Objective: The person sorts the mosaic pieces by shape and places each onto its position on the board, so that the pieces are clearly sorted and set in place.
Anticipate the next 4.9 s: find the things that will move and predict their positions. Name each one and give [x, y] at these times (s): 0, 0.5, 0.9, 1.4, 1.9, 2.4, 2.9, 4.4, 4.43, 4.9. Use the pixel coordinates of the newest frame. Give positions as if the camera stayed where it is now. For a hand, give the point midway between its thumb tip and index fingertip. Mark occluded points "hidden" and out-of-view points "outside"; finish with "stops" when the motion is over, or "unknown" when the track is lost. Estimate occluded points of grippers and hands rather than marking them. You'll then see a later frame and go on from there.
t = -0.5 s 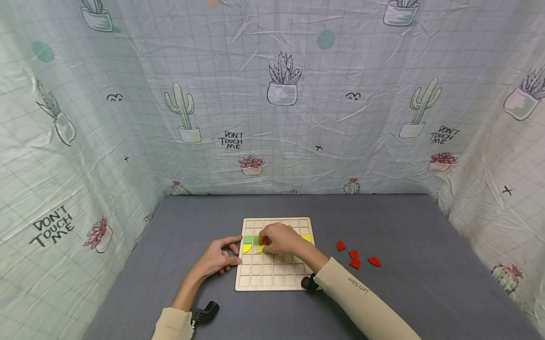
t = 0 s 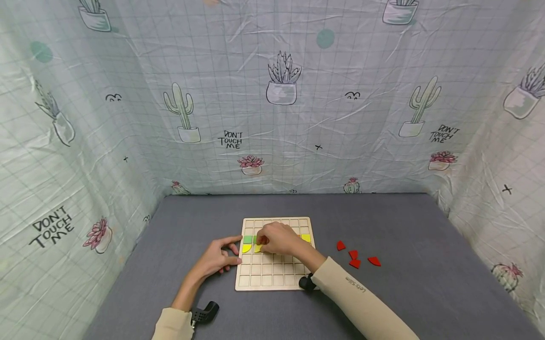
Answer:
right hand: [257, 249] [255, 249] [255, 249] [254, 249] [259, 246] [289, 241] [329, 243] [351, 257] stops

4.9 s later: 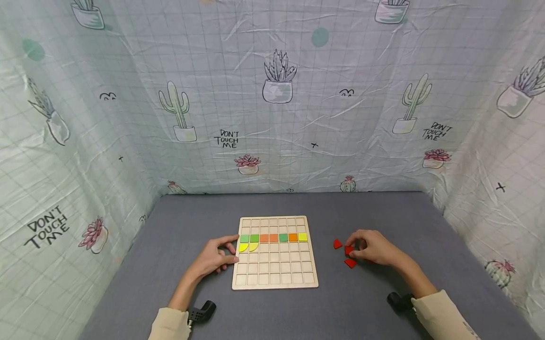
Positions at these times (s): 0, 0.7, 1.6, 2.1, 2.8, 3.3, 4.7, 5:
red quarter-circle piece: [349, 250] [338, 237] [306, 233] [294, 236] [283, 239] [275, 242] [268, 244] [268, 245]
right hand: [347, 252] [337, 240] [303, 236] [293, 238] [279, 243] [272, 245] [267, 246] [267, 245]

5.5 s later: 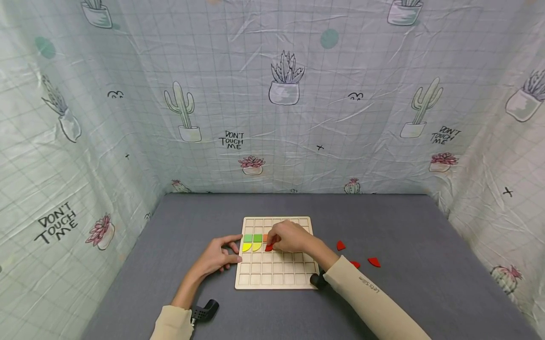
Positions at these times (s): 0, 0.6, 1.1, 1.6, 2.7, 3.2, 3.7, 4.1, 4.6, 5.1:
right hand: [269, 247] [268, 246] [267, 246] [266, 246] [278, 243] [317, 240] [356, 247] [373, 258] [376, 265] [372, 261]

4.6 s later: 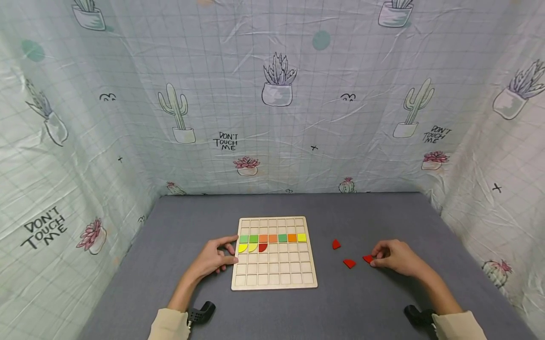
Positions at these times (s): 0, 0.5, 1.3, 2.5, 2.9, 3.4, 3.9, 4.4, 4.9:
red quarter-circle piece: [369, 259] [367, 256] [364, 256] [361, 260] [362, 257] [353, 246] [333, 238] [316, 233] [299, 237]
right hand: [370, 263] [366, 259] [362, 259] [359, 263] [359, 260] [352, 249] [331, 241] [313, 238] [296, 242]

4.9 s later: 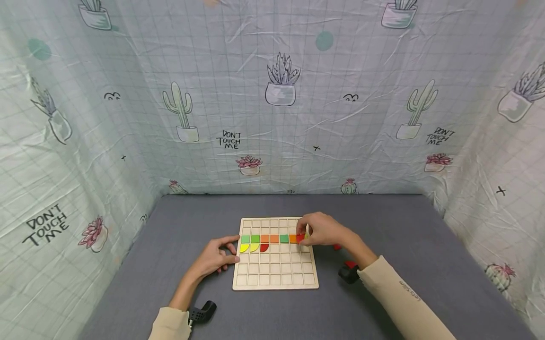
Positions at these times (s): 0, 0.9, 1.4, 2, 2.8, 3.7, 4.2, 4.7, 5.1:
red quarter-circle piece: [301, 238] [282, 246] [281, 246] [280, 245] [277, 247] stops
right hand: [298, 242] [279, 250] [278, 250] [278, 249] [276, 248] [272, 248] stops

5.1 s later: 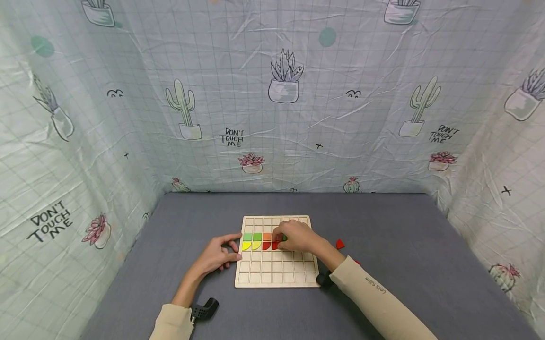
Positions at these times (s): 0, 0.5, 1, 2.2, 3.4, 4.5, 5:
right hand: [274, 247] [279, 243] [312, 236] [339, 246] [337, 245] [337, 250] [338, 251]

